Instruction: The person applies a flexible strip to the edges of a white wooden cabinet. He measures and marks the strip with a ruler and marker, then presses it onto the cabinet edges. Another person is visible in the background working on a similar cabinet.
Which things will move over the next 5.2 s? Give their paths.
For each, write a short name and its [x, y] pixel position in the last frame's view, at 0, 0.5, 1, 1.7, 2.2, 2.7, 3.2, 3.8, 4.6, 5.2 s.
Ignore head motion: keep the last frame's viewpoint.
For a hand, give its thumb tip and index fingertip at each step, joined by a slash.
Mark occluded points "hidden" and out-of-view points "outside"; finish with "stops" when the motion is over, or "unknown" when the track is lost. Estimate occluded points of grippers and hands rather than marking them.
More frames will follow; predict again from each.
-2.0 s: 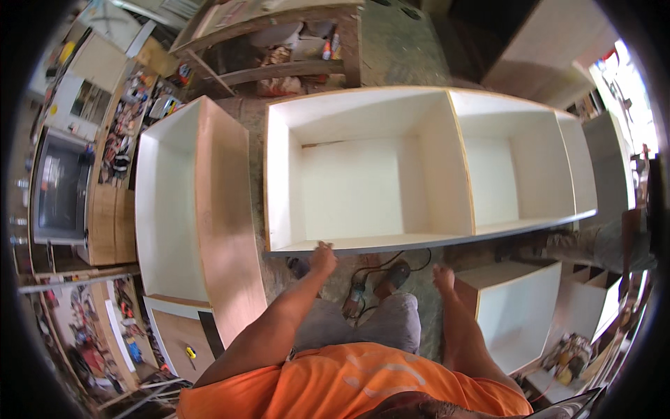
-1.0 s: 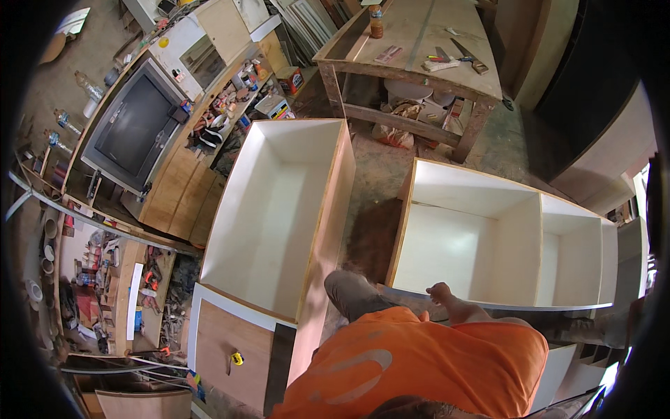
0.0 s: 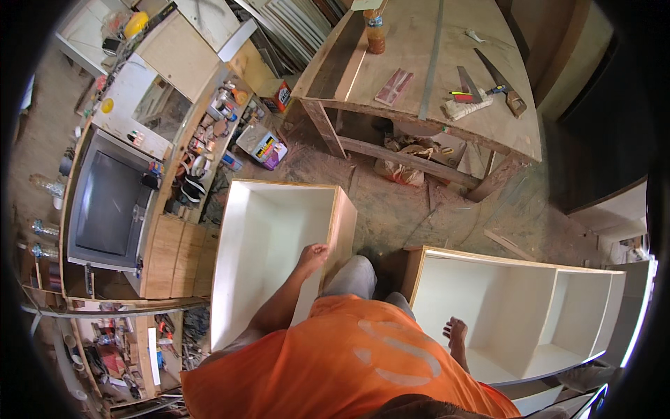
long gray flexible edge banding strip: [333, 58] [333, 58] [333, 58] [328, 76] [332, 63] [337, 51] [338, 48] [343, 37] [335, 37] [329, 18]
left hand: [327, 249]/[329, 249] [325, 132]/[328, 135] [312, 108]/[313, 111] [310, 102]/[317, 114] [314, 105]/[312, 112] [313, 104]/[312, 108] [312, 108]/[311, 114] [312, 102]/[307, 109] [317, 82]/[312, 85] [295, 34]/[288, 40]
right hand: [452, 319]/[449, 321] [455, 284]/[455, 286] [439, 164]/[441, 168] [326, 100]/[328, 96] [321, 108]/[319, 95] [321, 105]/[321, 102] [316, 106]/[315, 98] [313, 101]/[316, 101] [326, 110]/[327, 117] [323, 85]/[334, 87]

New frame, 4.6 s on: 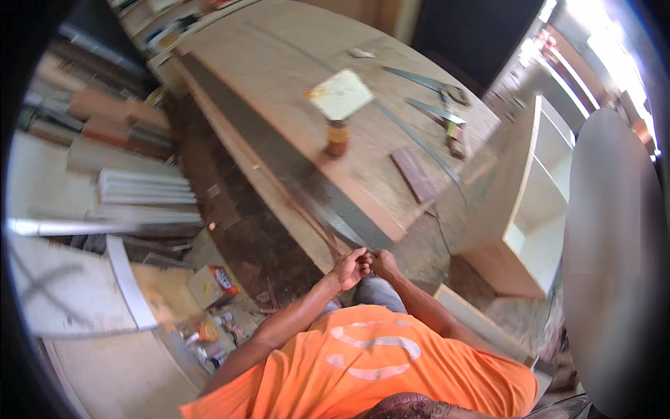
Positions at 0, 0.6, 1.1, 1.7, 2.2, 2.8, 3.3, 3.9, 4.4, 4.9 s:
long gray flexible edge banding strip: [277, 173] [272, 155] [242, 140] [223, 127] [241, 87] [291, 80] [273, 34] [190, 36] [191, 31] [215, 27]
left hand: [361, 248]/[363, 256] [333, 229]/[342, 248] [287, 243]/[294, 262] [245, 145]/[250, 133] [214, 92]/[218, 84] [193, 70]/[196, 65] [166, 29]/[167, 25] [169, 40]/[170, 38] [154, 28]/[156, 26] [155, 11]/[155, 8]
right hand: [367, 257]/[371, 261] [356, 242]/[362, 231] [268, 193]/[272, 182] [221, 162]/[229, 153] [192, 71]/[215, 65] unknown

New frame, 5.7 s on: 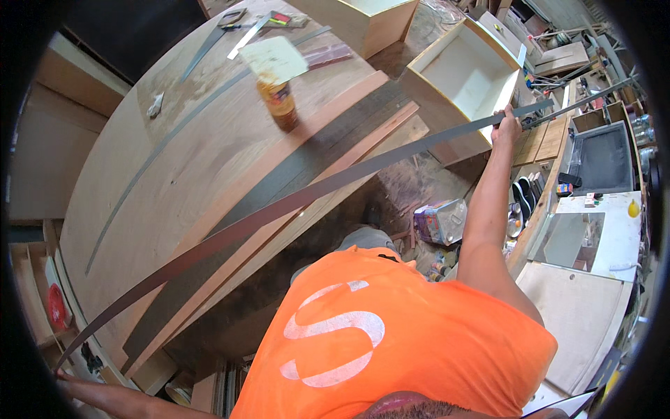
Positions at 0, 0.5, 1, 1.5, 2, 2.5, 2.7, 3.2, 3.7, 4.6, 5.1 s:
long gray flexible edge banding strip: [283, 206] [312, 176] [457, 20] [451, 14] outside outside outside outside outside outside outside
right hand: [509, 106]/[507, 108] [534, 122]/[530, 120] [563, 125]/[559, 121] [547, 71]/[543, 68] [535, 43]/[531, 42] outside outside outside outside outside outside

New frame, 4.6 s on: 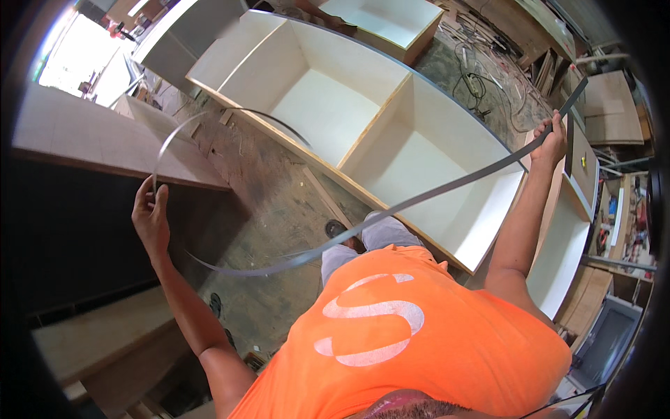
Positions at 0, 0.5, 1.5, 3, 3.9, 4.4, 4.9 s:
long gray flexible edge banding strip: [293, 263] [252, 164] [324, 155] [326, 163] stops
left hand: [162, 185]/[153, 178] [221, 68]/[215, 62] [404, 79]/[404, 81] [403, 79]/[402, 81] [408, 76]/[405, 75] stops
right hand: [558, 114]/[553, 109] [481, 112]/[476, 114] [387, 99]/[383, 102] [385, 99]/[385, 97] stops

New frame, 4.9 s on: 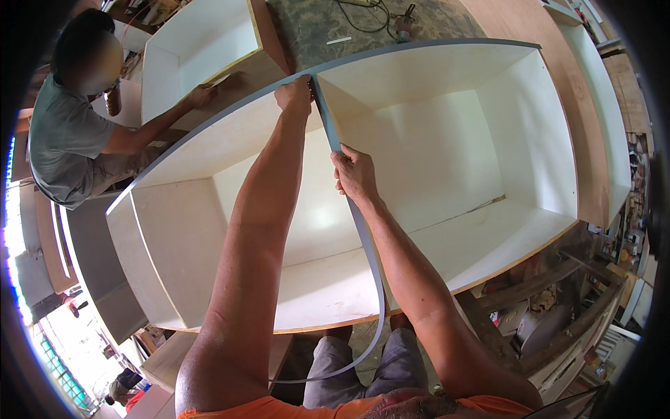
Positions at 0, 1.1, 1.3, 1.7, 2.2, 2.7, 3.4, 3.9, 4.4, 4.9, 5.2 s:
long gray flexible edge banding strip: [378, 330] [368, 344] [368, 350] [368, 352] [361, 373] [372, 391] [384, 361] [384, 363] [237, 339] [242, 330] [232, 335]
left hand: [307, 76]/[305, 81] [324, 131]/[328, 135] [334, 156]/[337, 155] [334, 159]/[336, 158] [335, 166]/[334, 174] [373, 272]/[370, 269] [376, 282]/[373, 278] [379, 291]/[376, 288] [379, 293]/[375, 292] [380, 295]/[376, 292] [382, 310]/[379, 308]
right hand: [334, 154]/[330, 150] [352, 192]/[349, 179] [358, 209]/[356, 196] [360, 208]/[357, 196] [369, 235]/[367, 222] [386, 290]/[385, 279] [388, 301]/[386, 291] [392, 320]/[389, 320] [390, 318]/[388, 322] [388, 308]/[386, 313] [399, 320]/[396, 320]

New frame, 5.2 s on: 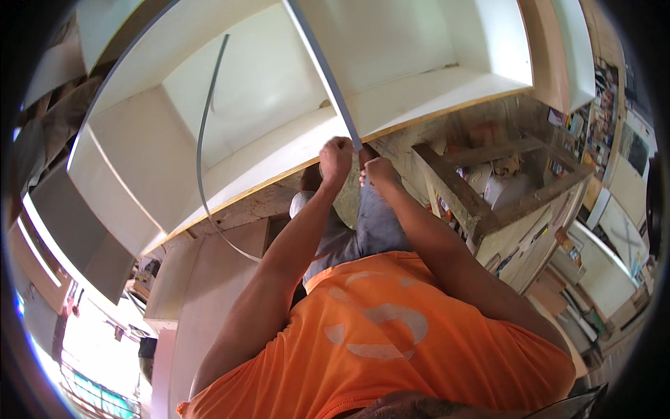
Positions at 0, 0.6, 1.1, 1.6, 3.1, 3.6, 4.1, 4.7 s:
long gray flexible edge banding strip: [209, 215] [295, 169] [213, 233] [136, 263] [115, 261] [105, 246] [97, 225] [112, 145]
left hand: [351, 143]/[347, 145] [276, 208]/[264, 203] [280, 258]/[277, 252] [224, 287]/[224, 282] [75, 282]/[73, 275] [62, 232]/[63, 230] [78, 201]/[79, 199] [105, 125]/[110, 119]
right hand: [368, 161]/[365, 161] [541, 108]/[544, 110] [198, 217]/[210, 205] [130, 259]/[135, 255] [238, 249]/[243, 240] [216, 288]/[220, 278] [95, 235]/[99, 230] [108, 160]/[112, 155]

